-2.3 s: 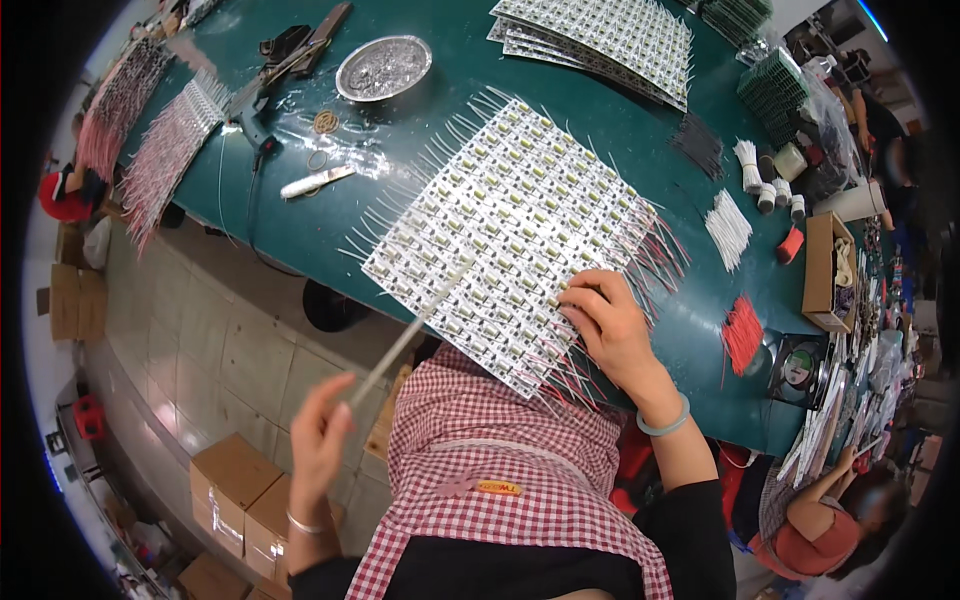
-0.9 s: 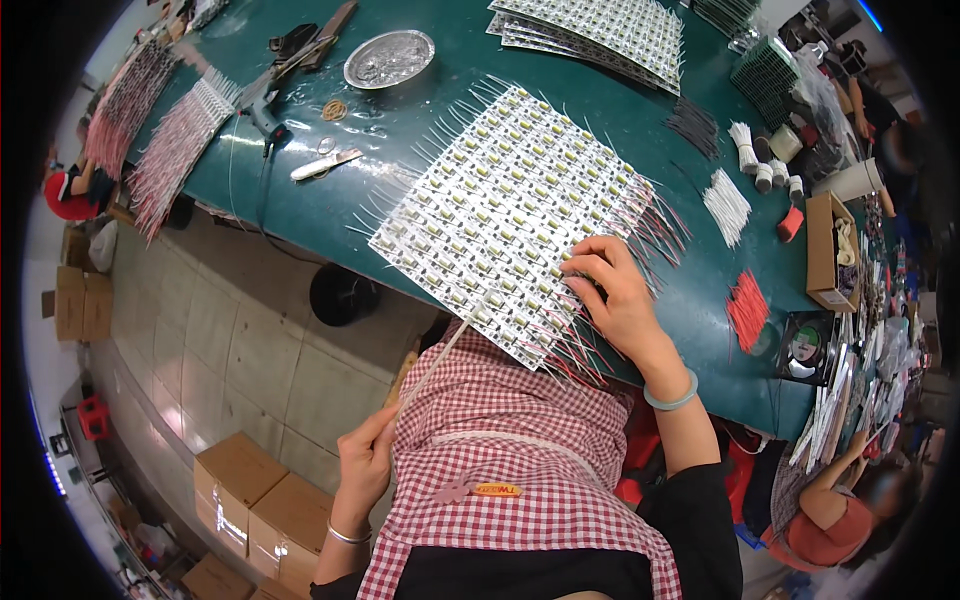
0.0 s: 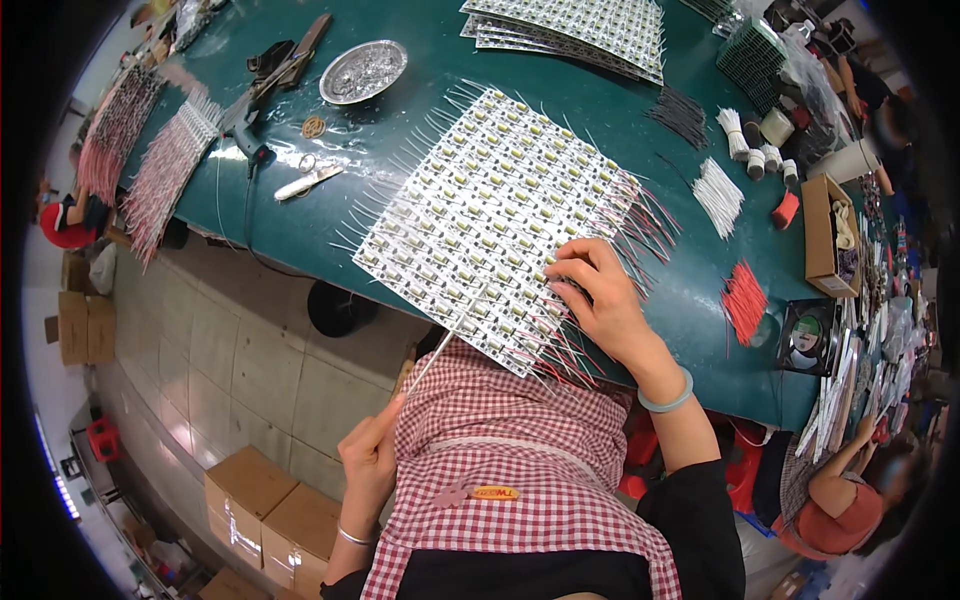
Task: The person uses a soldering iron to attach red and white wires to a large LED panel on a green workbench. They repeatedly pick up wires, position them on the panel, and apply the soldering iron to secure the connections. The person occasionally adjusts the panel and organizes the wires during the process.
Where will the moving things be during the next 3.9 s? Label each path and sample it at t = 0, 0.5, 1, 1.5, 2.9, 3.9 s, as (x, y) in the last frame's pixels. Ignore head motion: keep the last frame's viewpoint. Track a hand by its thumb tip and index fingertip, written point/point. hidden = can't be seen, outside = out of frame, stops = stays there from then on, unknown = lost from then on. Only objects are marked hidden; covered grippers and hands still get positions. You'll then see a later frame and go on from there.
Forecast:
thin pale stick: (447, 339) (436, 345) (428, 344) (429, 345) (429, 350) (457, 330)
left hand: (392, 423)/(397, 397) (371, 434)/(381, 407) (366, 438)/(379, 408) (376, 432)/(381, 410) (378, 433)/(383, 411) (396, 420)/(407, 394)

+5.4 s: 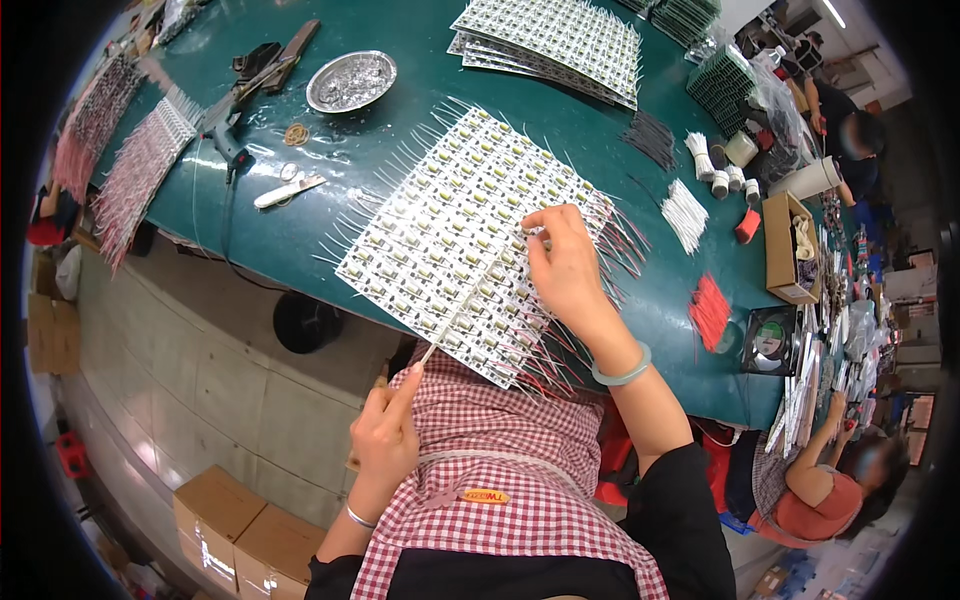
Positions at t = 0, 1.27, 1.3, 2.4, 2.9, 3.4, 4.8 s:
thin pale stick: (468, 295) (482, 278) (482, 276) (494, 270) (493, 276) (500, 276) (509, 281)
left hand: (403, 400)/(419, 367) (417, 380)/(433, 341) (419, 377)/(435, 339) (436, 355)/(444, 324) (436, 362)/(443, 329) (444, 363)/(455, 330) (443, 381)/(470, 332)
right hand: (534, 241)/(528, 227) (546, 235)/(532, 213) (546, 234)/(533, 212) (550, 219)/(531, 212) (552, 215)/(534, 216) (557, 216)/(540, 217) (533, 238)/(541, 232)

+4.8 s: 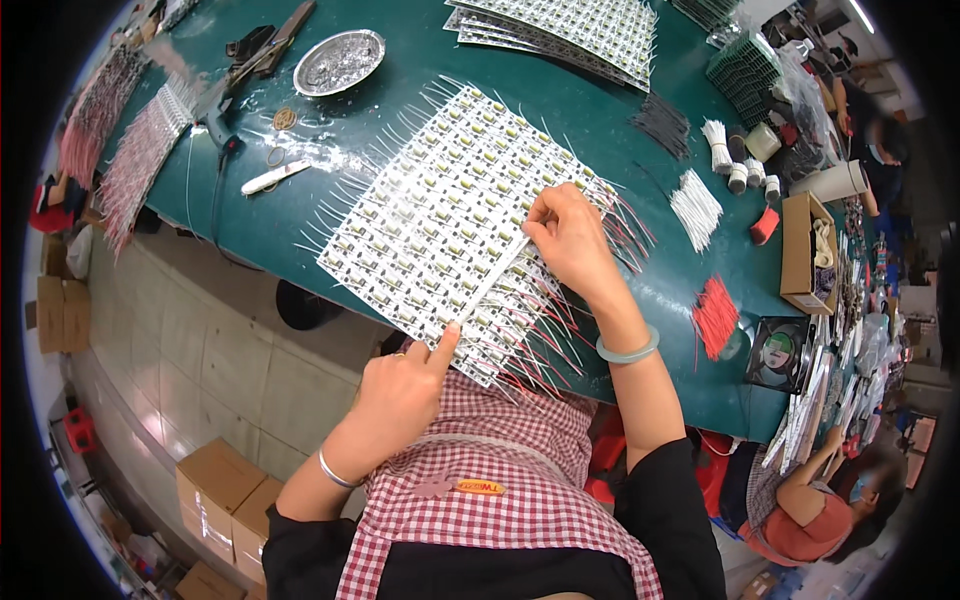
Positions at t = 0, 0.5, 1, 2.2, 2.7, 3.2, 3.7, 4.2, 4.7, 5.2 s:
thin pale stick: (497, 271) (498, 269) (504, 266) (475, 234) (470, 252) (497, 217) (540, 171) (553, 175) (570, 199) (565, 204)
left hand: (424, 372)/(453, 324) (434, 375)/(468, 308) (427, 374)/(468, 308) (409, 348)/(420, 300) (399, 358)/(410, 322) (424, 323)/(444, 282) (456, 276)/(489, 220) (476, 269)/(503, 223) (485, 296)/(524, 239) (495, 300)/(522, 238)
right hand: (524, 226)/(533, 220) (517, 253)/(526, 243) (532, 248)/(535, 235) (562, 270)/(553, 239) (548, 271)/(542, 246) (547, 266)/(543, 245) (545, 269)/(540, 244) (591, 212)/(582, 189) (603, 189)/(584, 179) (575, 194)/(583, 182)

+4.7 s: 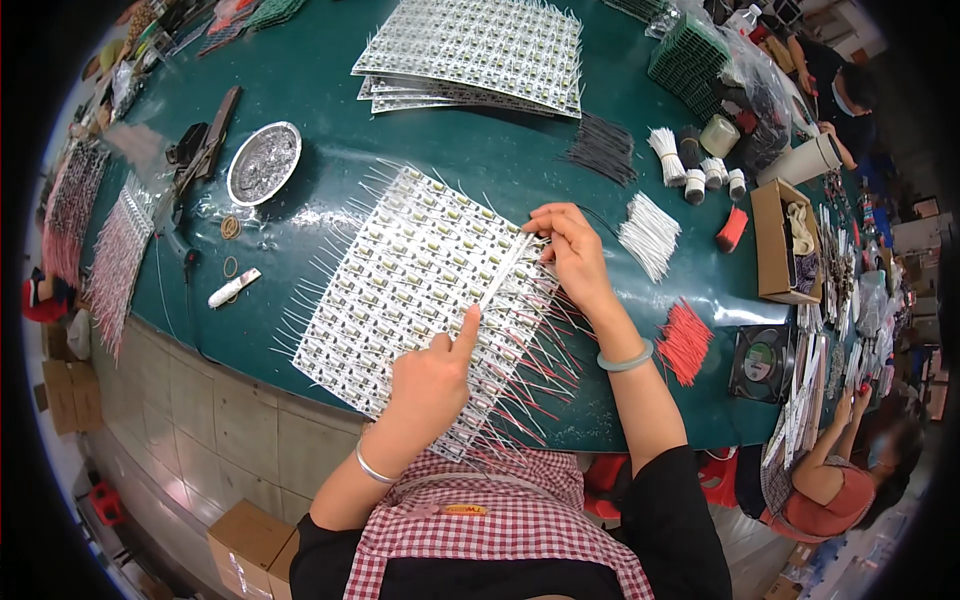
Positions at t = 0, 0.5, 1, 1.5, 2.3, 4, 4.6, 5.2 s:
thin pale stick: (506, 267) (503, 271) (439, 234) (287, 205) (315, 238) stops
left hand: (447, 365)/(473, 307) (457, 366)/(473, 304) (400, 366)/(407, 315) (293, 304)/(286, 263) (420, 322)/(420, 280) (178, 266)/(172, 284) (204, 224)/(187, 212) (324, 271)/(308, 247)
right hand: (549, 234)/(528, 228) (520, 247)/(527, 232) (527, 257)/(527, 248) (510, 277)/(508, 263) (541, 296)/(531, 285) (674, 337)/(689, 314) (667, 352)/(670, 345) (668, 341)/(676, 342)

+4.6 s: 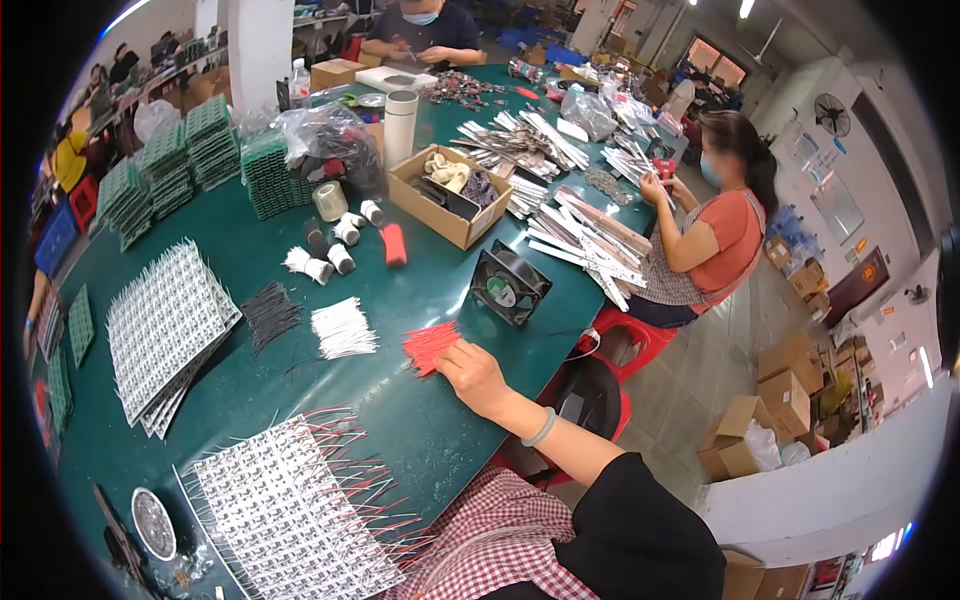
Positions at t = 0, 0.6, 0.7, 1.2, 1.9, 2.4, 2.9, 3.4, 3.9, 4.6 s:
dark green soldering gun: hidden hidden hidden hidden outside (203, 555) (234, 519) (235, 503) (238, 501) (251, 559)
small bunch of red wires: (438, 357) (438, 356) (438, 355) (431, 350) (363, 392) (298, 402) (284, 435) stops
left hand: (169, 587)/(156, 588) (238, 552)/(220, 548) (237, 555)/(220, 550) unknown
right hand: (447, 369)/(442, 364) (441, 362)/(442, 357) (441, 360)/(443, 356) (442, 349)/(431, 341) (389, 390)/(385, 386) (313, 395)/(298, 398) (303, 430)/(283, 430) stops

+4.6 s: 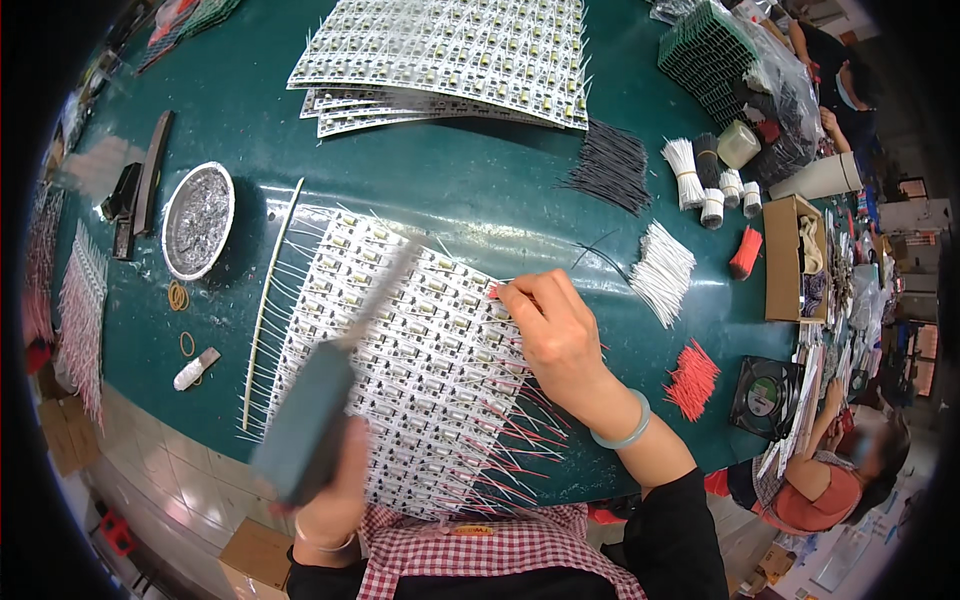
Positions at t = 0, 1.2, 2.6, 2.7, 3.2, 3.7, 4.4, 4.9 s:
dark green soldering gun: (312, 411) (390, 411) (375, 436) (379, 435) (383, 435) (380, 438) (362, 449) (374, 454)
small bunch of red wires: (497, 292) (486, 314) (480, 334) (480, 334) (477, 333) (479, 333) (479, 350) (471, 352)
left hand: (337, 428)/(308, 403) (406, 432)/(397, 420) (397, 452)/(387, 436) (397, 453)/(388, 440) (399, 452)/(387, 439) (398, 453)/(389, 444) (387, 464)/(374, 440) (393, 470)/(380, 455)
right hand: (515, 314)/(509, 290) (507, 337)/(498, 308) (502, 358)/(492, 329) (502, 358)/(491, 328) (498, 359)/(487, 331) (498, 356)/(489, 331) (499, 373)/(489, 348) (496, 375)/(480, 348)

